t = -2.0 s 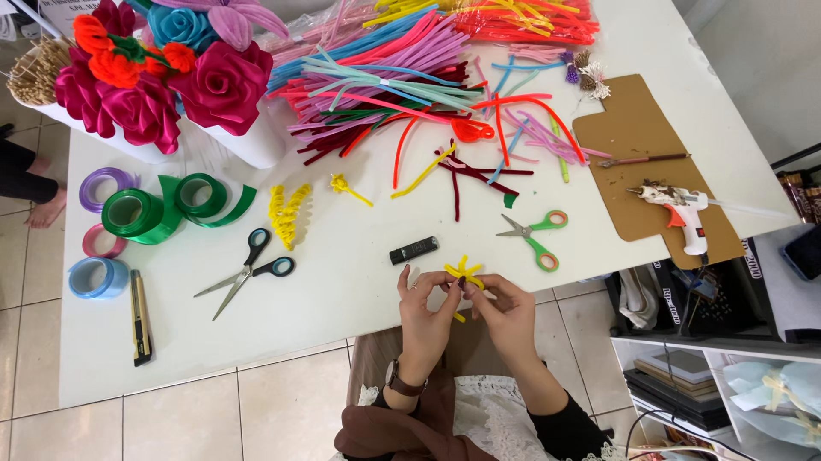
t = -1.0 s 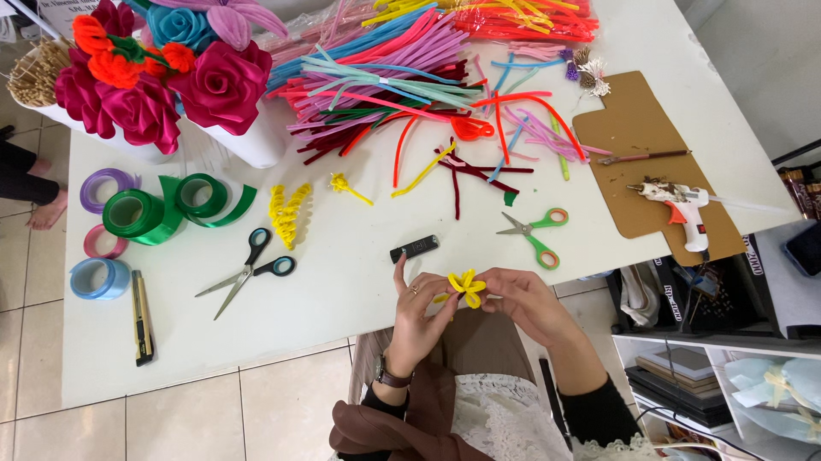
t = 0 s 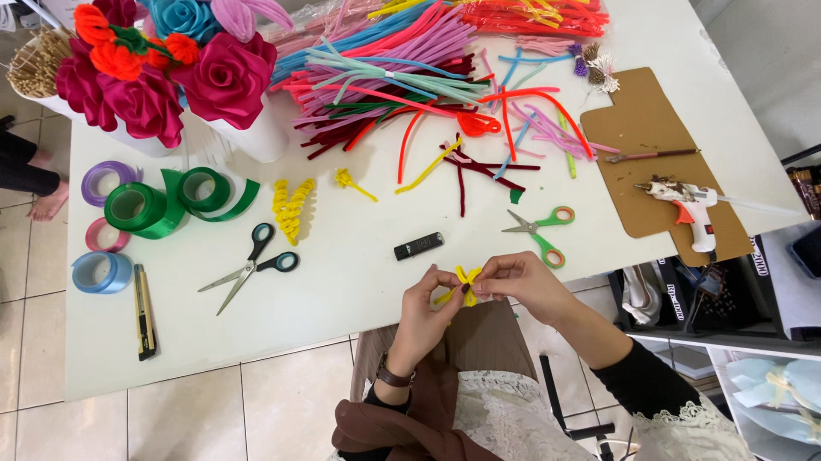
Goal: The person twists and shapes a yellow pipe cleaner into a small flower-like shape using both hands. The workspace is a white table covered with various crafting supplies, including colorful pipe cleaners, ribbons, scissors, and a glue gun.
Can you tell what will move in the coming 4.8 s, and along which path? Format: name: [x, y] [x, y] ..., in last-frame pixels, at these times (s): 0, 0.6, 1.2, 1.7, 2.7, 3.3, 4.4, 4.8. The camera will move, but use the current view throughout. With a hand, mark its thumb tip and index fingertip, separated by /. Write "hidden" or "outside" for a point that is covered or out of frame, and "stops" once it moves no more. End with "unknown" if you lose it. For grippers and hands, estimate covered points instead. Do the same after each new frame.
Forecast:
yellow pipe cleaner flower: [466, 286] [468, 289] [462, 286] [468, 303] [464, 297] [473, 305] [473, 311] [465, 311]
left hand: [463, 290]/[461, 286] [465, 292]/[465, 290] [458, 291]/[460, 285] [463, 303]/[463, 301] [458, 299]/[458, 297] [468, 308]/[467, 304] [468, 315]/[465, 313] [464, 312]/[461, 310]
right hand: [476, 289]/[475, 286] [477, 295]/[478, 288] [472, 295]/[471, 297] [481, 303]/[477, 303] [476, 310]/[483, 289] [483, 314]/[487, 311] [485, 305]/[493, 302] [480, 310]/[475, 307]

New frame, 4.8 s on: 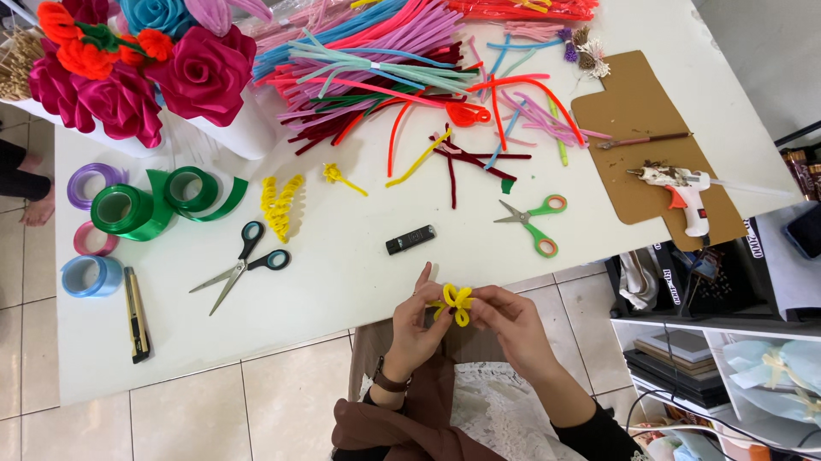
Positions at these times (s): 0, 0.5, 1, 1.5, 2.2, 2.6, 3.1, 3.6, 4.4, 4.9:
yellow pipe cleaner flower: [457, 303] [464, 296] [468, 291] [468, 312] [466, 316] [464, 316] [462, 311] [465, 317] [460, 300] [458, 320]
left hand: [455, 305]/[452, 302] [458, 299]/[460, 296] [462, 298]/[461, 294] [464, 319]/[463, 314] [460, 327]/[460, 317] [457, 325]/[457, 317] [454, 322]/[454, 310] [460, 327]/[462, 314] [456, 307]/[457, 298] [458, 321]/[458, 319]
right hand: [472, 302]/[467, 299] [473, 301]/[471, 293] [474, 306]/[473, 296] [477, 320]/[472, 310] [477, 332]/[467, 321] [470, 328]/[467, 317] [466, 325]/[465, 315] [470, 326]/[471, 319] [467, 304]/[464, 301] [467, 326]/[467, 325]

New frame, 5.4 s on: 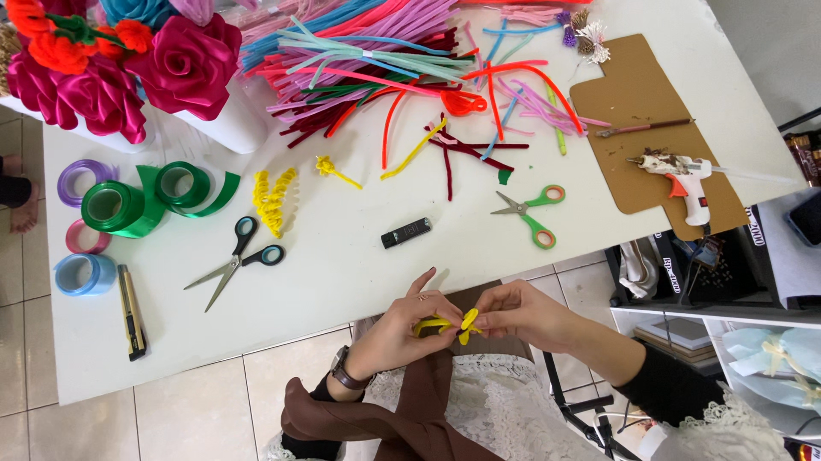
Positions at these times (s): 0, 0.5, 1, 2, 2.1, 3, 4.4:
left hand: [456, 331]/[464, 325] [455, 324]/[458, 314] [454, 334]/[457, 326] [464, 323]/[455, 304] [462, 319]/[459, 301] [459, 313]/[463, 308] [460, 331]/[460, 324]
right hand: [474, 323]/[474, 324] [468, 326]/[503, 313] [472, 331]/[469, 325] [477, 301]/[469, 290] [475, 309]/[477, 297] [478, 309]/[472, 309] [478, 323]/[481, 319]

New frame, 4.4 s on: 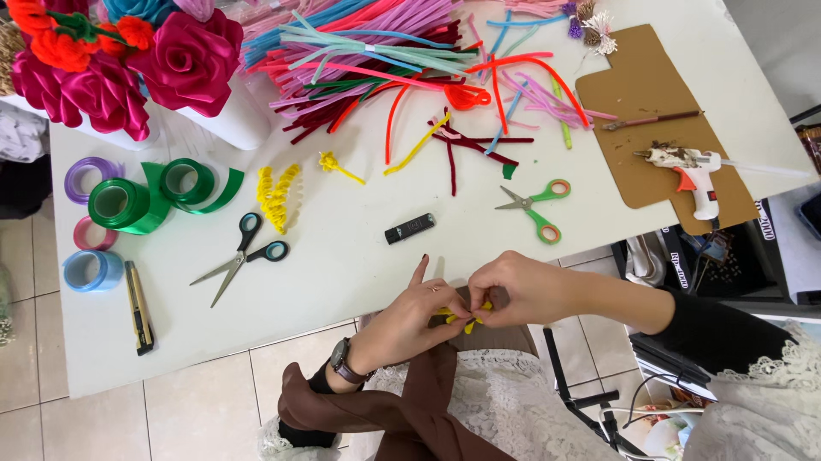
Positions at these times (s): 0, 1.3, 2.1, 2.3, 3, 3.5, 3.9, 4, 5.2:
yellow pipe cleaner flower: [467, 316] [458, 262] [452, 258] [453, 259] [456, 256] [457, 260] [464, 268] [462, 269] [456, 273]
left hand: [462, 326]/[462, 320] [455, 272]/[447, 279] [451, 256]/[455, 259] [455, 258]/[456, 264] [453, 261]/[455, 258] [450, 264]/[456, 271] [457, 273]/[461, 279] [458, 276]/[462, 281] [450, 276]/[451, 279]
right hand: [481, 319]/[484, 314] [471, 275]/[467, 256] [467, 280]/[469, 259] [463, 278]/[463, 264] [468, 264]/[473, 255] [468, 276]/[462, 269] [465, 279]/[466, 279] [463, 280]/[466, 279] [464, 288]/[468, 277]

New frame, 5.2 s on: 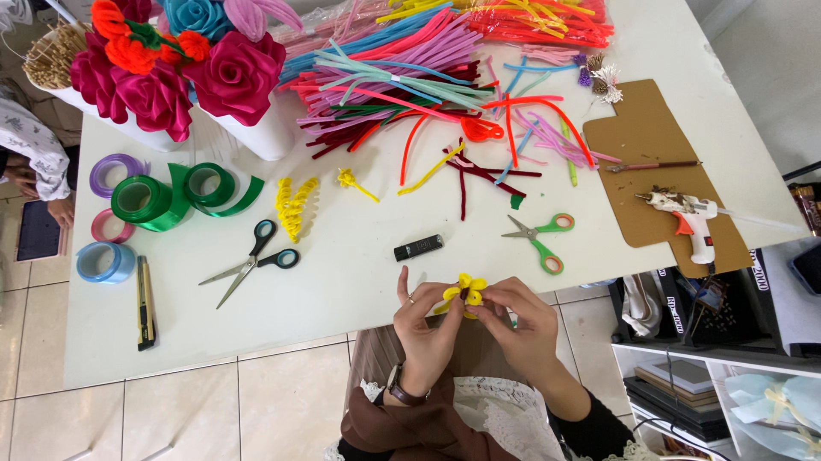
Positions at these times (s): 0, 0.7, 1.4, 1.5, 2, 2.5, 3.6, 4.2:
yellow pipe cleaner flower: [466, 292] [472, 301] [465, 295] [464, 296] [467, 299] [466, 312] [469, 311] [475, 305]
left hand: [459, 295]/[461, 297] [463, 302]/[465, 302] [455, 301]/[459, 307] [457, 303]/[459, 301] [464, 309]/[467, 305] [471, 307]/[467, 322] [467, 315]/[469, 314] [469, 311]/[471, 309]
right hand: [472, 308]/[477, 297] [476, 314]/[480, 309] [475, 318]/[487, 302] [483, 319]/[487, 304] [473, 306]/[478, 312] [486, 321]/[483, 306] [506, 297]/[497, 290] [480, 304]/[481, 302]

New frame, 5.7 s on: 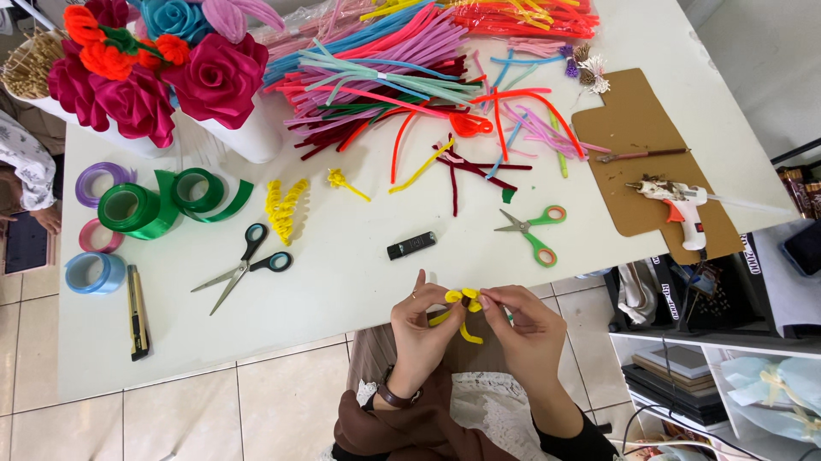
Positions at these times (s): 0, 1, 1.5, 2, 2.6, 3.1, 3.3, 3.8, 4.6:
yellow pipe cleaner flower: [464, 301] [464, 325] [473, 312] [471, 306] [464, 294] [460, 289] [464, 291] [462, 302] [468, 321]
left hand: [463, 304]/[460, 307] [473, 324]/[476, 316] [473, 316]/[477, 308] [472, 307]/[473, 299] [461, 299]/[461, 288] [458, 293]/[460, 291] [458, 293]/[465, 292] [464, 305]/[467, 312] [475, 321]/[469, 332]
right hand: [484, 303]/[483, 293] [468, 314]/[466, 320] [510, 289]/[495, 280] [482, 306]/[475, 296] [476, 300]/[476, 285] [468, 297]/[471, 283] [478, 295]/[477, 288] [473, 312]/[477, 307] [477, 323]/[475, 327]

